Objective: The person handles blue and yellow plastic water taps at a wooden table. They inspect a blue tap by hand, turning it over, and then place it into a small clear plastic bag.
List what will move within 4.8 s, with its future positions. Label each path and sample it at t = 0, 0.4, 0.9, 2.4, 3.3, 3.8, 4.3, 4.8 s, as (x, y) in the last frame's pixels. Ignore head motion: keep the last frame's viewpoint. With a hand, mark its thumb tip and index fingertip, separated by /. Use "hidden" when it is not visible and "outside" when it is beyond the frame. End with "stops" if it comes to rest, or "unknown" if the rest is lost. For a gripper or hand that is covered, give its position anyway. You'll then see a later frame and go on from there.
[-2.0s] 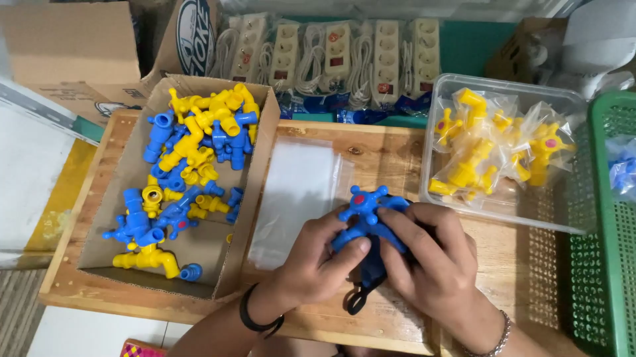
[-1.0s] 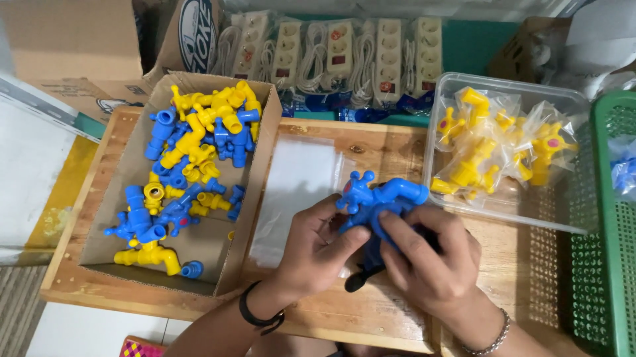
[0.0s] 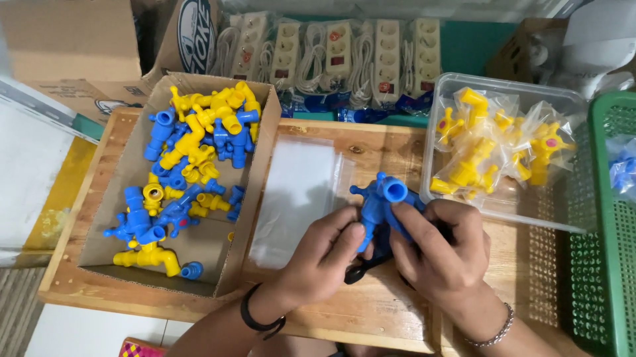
blue cloth with black trim and loop: (384, 243) (381, 242) (389, 235) (387, 244) (397, 241) (393, 257) (386, 251) (394, 243)
left hand: (361, 227)/(365, 248) (360, 225)/(358, 246) (357, 223)/(361, 247) (363, 226)/(365, 244) (371, 226)/(367, 239) (369, 225)/(376, 226) (361, 222)/(363, 240) (354, 217)/(364, 235)
right hand: (403, 219)/(400, 204) (395, 224)/(395, 206) (376, 239)/(377, 219) (404, 225)/(413, 205) (419, 221)/(427, 203) (408, 231)/(400, 209) (385, 237)/(388, 215) (376, 239)/(374, 223)

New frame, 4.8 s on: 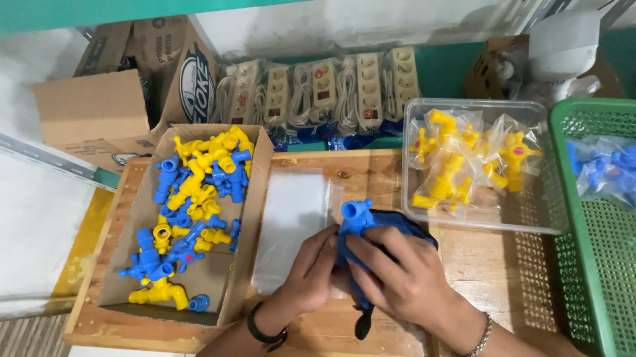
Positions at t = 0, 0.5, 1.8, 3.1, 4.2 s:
right hand: (353, 256)/(350, 241) (361, 240)/(365, 222) (357, 249)/(354, 233) (359, 242)/(359, 226) (368, 241)/(370, 223)

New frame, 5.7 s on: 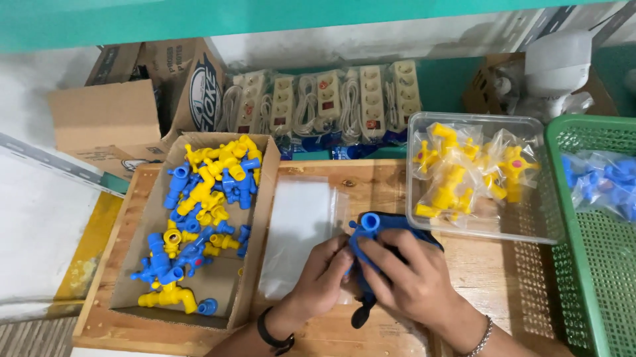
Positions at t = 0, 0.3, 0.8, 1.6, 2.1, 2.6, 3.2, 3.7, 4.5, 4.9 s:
blue cloth with black trim and loop: (374, 261) (373, 265) (370, 262) (366, 262) (369, 264) (369, 267) (367, 268) (372, 271) (370, 271) (366, 274)
left hand: (352, 248)/(347, 268) (358, 253)/(364, 267) (343, 247)/(346, 271) (354, 249)/(359, 266) (354, 248)/(365, 254) (361, 254)/(354, 257) (359, 254)/(350, 243) (362, 256)/(351, 243) (357, 253)/(348, 240) (357, 265)/(349, 238)
right hand: (364, 257)/(363, 238) (376, 249)/(371, 230) (368, 259)/(359, 239) (366, 264)/(358, 243) (368, 248)/(365, 230) (377, 250)/(371, 230) (374, 251)/(373, 232) (382, 244)/(383, 227) (380, 241)/(380, 223) (366, 267)/(361, 244)

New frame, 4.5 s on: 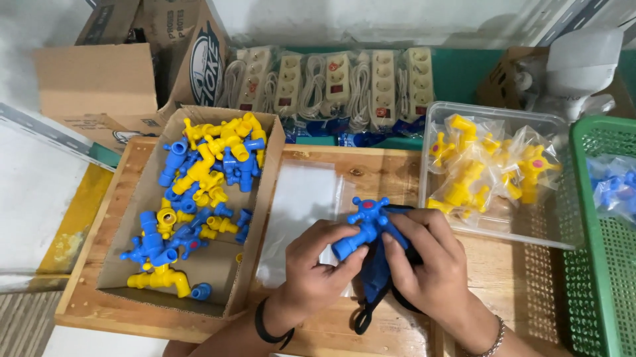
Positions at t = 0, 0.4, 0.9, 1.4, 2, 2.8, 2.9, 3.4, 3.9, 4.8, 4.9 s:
blue plastic water tap: (368, 226) (365, 231) (376, 229) (373, 228) (372, 228) (369, 240) (366, 238) (361, 237) (364, 234) (356, 225) (357, 224)
blue cloth with black trim and loop: (378, 266) (373, 269) (370, 273) (369, 275) (371, 278) (370, 281) (369, 280) (367, 279) (372, 272) stops
left hand: (364, 247)/(356, 232) (365, 259)/(357, 230) (360, 248)/(368, 234) (361, 252)/(366, 234) (361, 250)/(365, 235) (366, 258)/(370, 235) (365, 255)/(368, 232) (357, 244)/(362, 223) (362, 246)/(371, 223) (366, 245)/(374, 226) (367, 245)/(374, 228)
right hand: (391, 236)/(390, 217) (374, 262)/(370, 238) (379, 262)/(373, 240) (384, 256)/(375, 233) (382, 255)/(382, 235) (383, 251)/(381, 233) (379, 254)/(379, 238) (372, 268)/(370, 248) (384, 254)/(389, 234) (389, 253)/(382, 234) (390, 253)/(383, 234)

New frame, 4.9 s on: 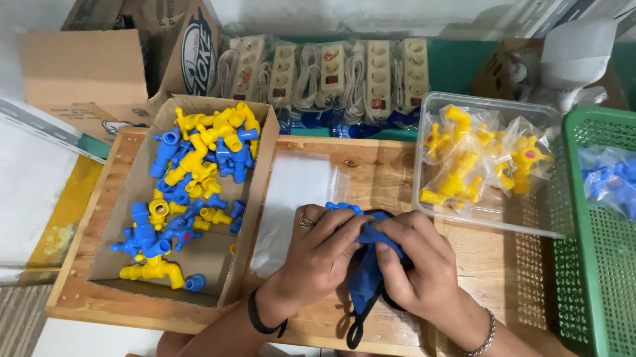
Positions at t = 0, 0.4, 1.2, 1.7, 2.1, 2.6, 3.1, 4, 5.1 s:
blue plastic water tap: (351, 215) (352, 216) (360, 226) (358, 232) (354, 237) (353, 237) (355, 224) (361, 219) (353, 224)
blue cloth with black trim and loop: (370, 264) (371, 266) (375, 268) (367, 266) (362, 265) (366, 265) (361, 262) (371, 243) (366, 257)
left hand: (361, 236)/(368, 219) (357, 232)/(369, 219) (359, 238)/(367, 216) (356, 247)/(364, 219) (358, 239)/(369, 229) (359, 240)/(365, 232) (355, 235)/(358, 215) (349, 230)/(353, 215) (356, 236)/(354, 211)
right hand: (384, 244)/(377, 225) (380, 250)/(372, 235) (386, 243)/(377, 228) (377, 244)/(381, 226) (368, 248)/(368, 229) (374, 237)/(375, 223) (372, 236)/(375, 221) (363, 240)/(366, 232) (371, 240)/(375, 226)

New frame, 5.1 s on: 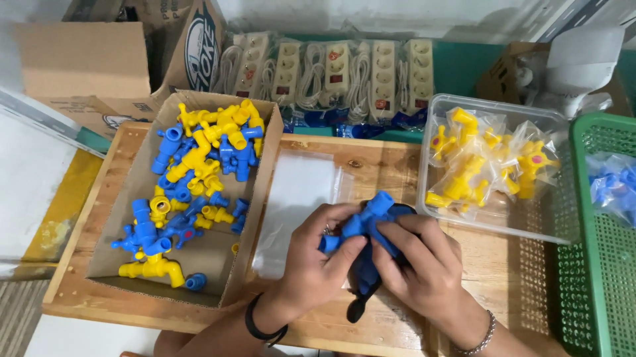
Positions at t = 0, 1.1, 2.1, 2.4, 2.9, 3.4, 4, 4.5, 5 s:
blue cloth with black trim and loop: (372, 257) (379, 250) (377, 249) (374, 255) (376, 253) (381, 252) stops
left hand: (362, 235)/(360, 210) (348, 238)/(356, 228) (356, 242)/(337, 227) (359, 238)/(351, 217) (360, 241)/(352, 216) (353, 233)/(355, 207) (360, 237)/(362, 212) (362, 241)/(363, 217) (361, 240)/(364, 222)
right hand: (377, 240)/(381, 226) (362, 259)/(366, 241) (372, 248)/(373, 229) (376, 239)/(381, 225) (379, 238)/(384, 226) (371, 244)/(375, 232) (378, 243)/(381, 230) (396, 227)/(404, 218) (374, 248)/(380, 234)

